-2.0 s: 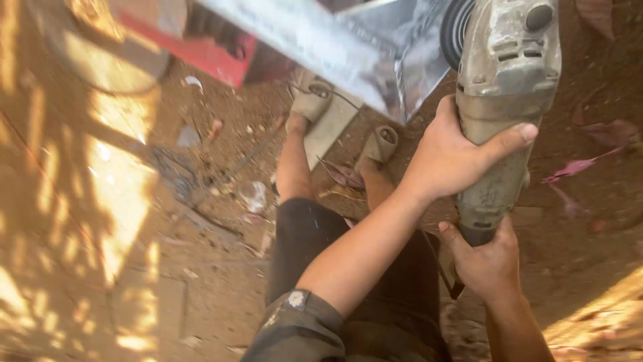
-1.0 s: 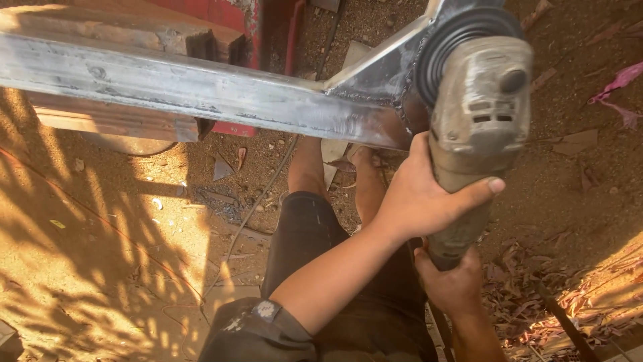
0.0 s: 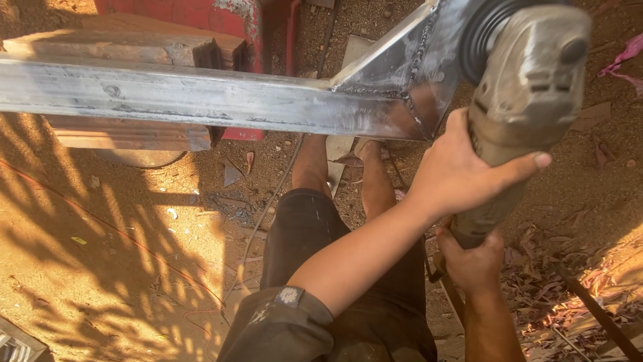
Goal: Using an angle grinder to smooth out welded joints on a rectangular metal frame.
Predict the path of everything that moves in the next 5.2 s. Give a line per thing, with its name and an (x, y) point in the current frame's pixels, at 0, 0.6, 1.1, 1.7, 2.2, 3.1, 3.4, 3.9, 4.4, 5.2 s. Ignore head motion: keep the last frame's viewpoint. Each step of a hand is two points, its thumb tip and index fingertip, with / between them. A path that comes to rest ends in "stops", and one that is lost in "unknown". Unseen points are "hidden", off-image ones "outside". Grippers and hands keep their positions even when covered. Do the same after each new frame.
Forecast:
gray-olive angle grinder: (517, 113) (498, 128) (559, 84) (518, 109) (378, 154) (386, 119) (402, 109) (388, 118) (371, 106) (354, 149)
left hand: (543, 161)/(483, 114) (535, 180)/(470, 132) (610, 141)/(514, 88) (587, 164)/(494, 110) (450, 178)/(396, 140) (450, 150)/(386, 119) (461, 140)/(403, 109) (449, 153)/(382, 116) (427, 141)/(372, 103) (409, 174)/(363, 143)
right hand: (440, 230)/(450, 231) (470, 236)/(475, 227) (529, 194)/(536, 172) (538, 217)/(546, 204) (410, 249)/(422, 231) (413, 231)/(418, 199) (429, 225)/(432, 191) (393, 228)/(395, 203) (382, 226)/(382, 196) (396, 241)/(401, 211)

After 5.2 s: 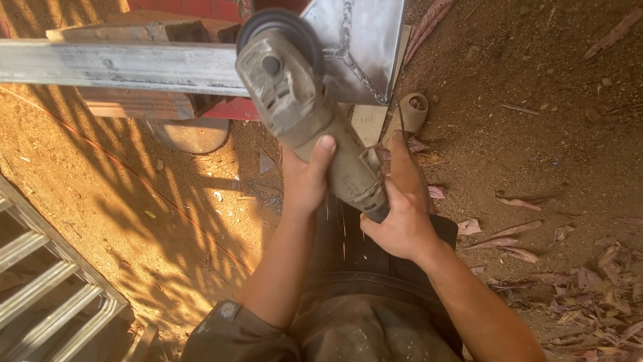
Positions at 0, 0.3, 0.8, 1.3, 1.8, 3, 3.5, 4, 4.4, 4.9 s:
gray-olive angle grinder: (305, 116) (303, 106) (332, 89) (321, 92) (312, 80) (300, 108) (332, 143) (338, 128) (354, 140) (400, 105)
left hand: (338, 134)/(311, 109) (334, 117)/(303, 99) (359, 116)/(320, 88) (354, 118)/(312, 87) (344, 99)/(306, 70) (336, 132)/(300, 104) (347, 150)/(320, 135) (345, 151)/(317, 128) (364, 152)/(332, 138) (418, 116)/(375, 117)
right hand: (362, 216)/(370, 187) (359, 212)/(366, 184) (362, 215)/(369, 185) (343, 210)/(348, 186) (338, 200)/(345, 169) (338, 220)/(344, 193) (406, 231)/(416, 198) (422, 219)/(419, 190) (454, 202)/(447, 171) (549, 160)/(532, 131)

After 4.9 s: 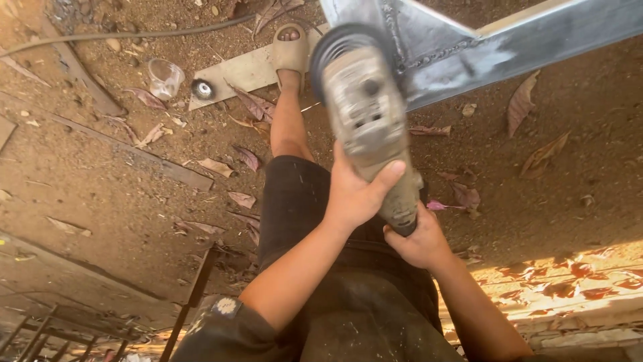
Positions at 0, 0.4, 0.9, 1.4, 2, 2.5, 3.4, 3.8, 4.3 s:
gray-olive angle grinder: (372, 131) (364, 149) (368, 114) (376, 103) (365, 153) (362, 133) (505, 84) (489, 73) (490, 70)
left hand: (405, 171)/(367, 128) (395, 176)/(364, 143) (407, 143)/(364, 104) (410, 141)/(361, 100) (400, 179)/(371, 144) (398, 162)/(365, 127) (490, 152)/(468, 87) (475, 140)/(454, 78) (474, 125)/(453, 70)
right hand: (388, 231)/(395, 211) (400, 234)/(405, 207) (404, 217)/(408, 188) (385, 219)/(393, 194) (404, 238)/(412, 204) (397, 232)/(406, 201) (466, 209)/(481, 194) (470, 202)/(483, 190) (474, 199)/(491, 184)

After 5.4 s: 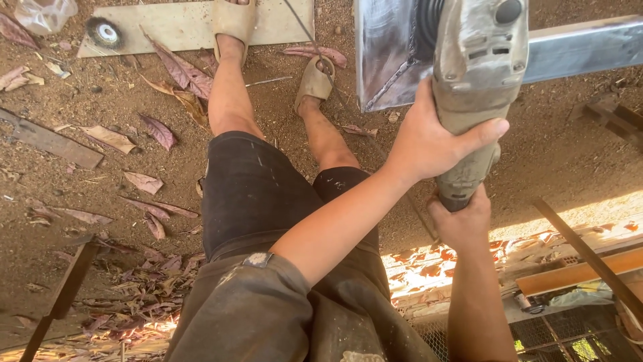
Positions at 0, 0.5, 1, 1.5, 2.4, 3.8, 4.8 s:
gray-olive angle grinder: (476, 82) (471, 89) (463, 108) (459, 116) (474, 88) (362, 86) (369, 114)
left hand: (500, 131)/(451, 73) (496, 139)/(452, 91) (491, 158)/(441, 109) (489, 164)/(444, 117) (508, 134)/(457, 88) (414, 124)/(364, 71) (418, 157)/(366, 111)
right hand: (432, 200)/(448, 188) (434, 201)/(451, 191) (426, 211)/(440, 203) (428, 213)/(441, 201) (434, 200)/(454, 190) (364, 210)/(369, 184) (371, 225)/(375, 194)

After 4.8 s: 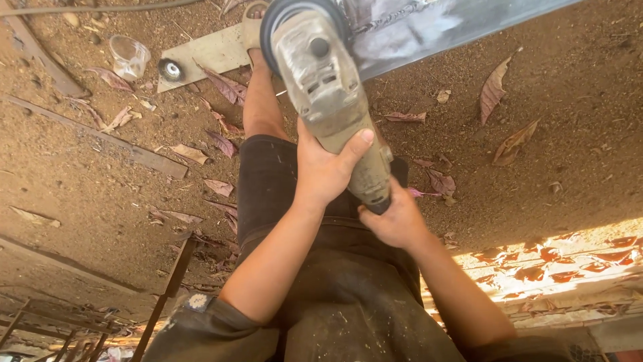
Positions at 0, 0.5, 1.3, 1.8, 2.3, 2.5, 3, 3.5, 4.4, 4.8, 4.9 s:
gray-olive angle grinder: (332, 103) (338, 103) (383, 134) (371, 142) (307, 129) (281, 114) (284, 126) (285, 125) (293, 115) (301, 140) (333, 139)
left hand: (370, 139)/(320, 100) (372, 146)/(325, 109) (383, 184)/(360, 136) (348, 188)/(341, 141) (307, 181)/(289, 130) (295, 166)/(271, 109) (298, 178)/(270, 123) (299, 175)/(277, 126) (311, 160)/(285, 108) (308, 185)/(292, 136) (337, 183)/(318, 141)
right hand: (363, 215)/(364, 184) (357, 217)/(361, 195) (351, 227)/(371, 217) (321, 228)/(335, 226) (270, 216)/(291, 206) (255, 207)/(268, 198) (250, 214)/(263, 206) (261, 215)/(272, 207) (266, 208)/(278, 196) (278, 225)/(289, 212) (295, 221)/(313, 207)

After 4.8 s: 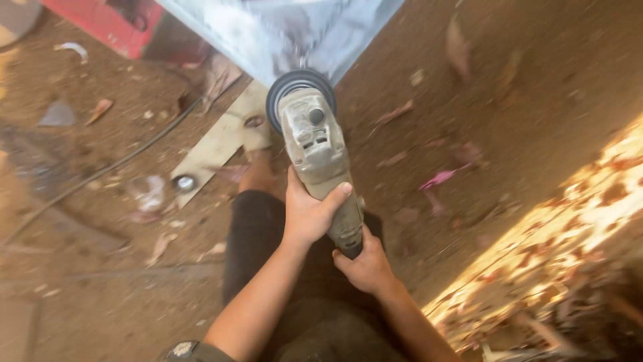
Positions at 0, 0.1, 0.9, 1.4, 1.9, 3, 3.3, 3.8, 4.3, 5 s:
gray-olive angle grinder: (320, 161) (346, 144) outside outside outside outside outside outside outside outside
left hand: (346, 190)/(310, 160) (371, 172)/(334, 151) outside outside outside outside outside outside outside outside
right hand: (340, 250)/(344, 234) (353, 239)/(362, 218) (537, 123)/(540, 108) (627, 14)/(633, 12) (588, 38)/(603, 25) (540, 63)/(551, 51) (545, 56)/(550, 52) (538, 67)/(547, 59) (555, 33)/(560, 30) (579, 59)/(586, 41)

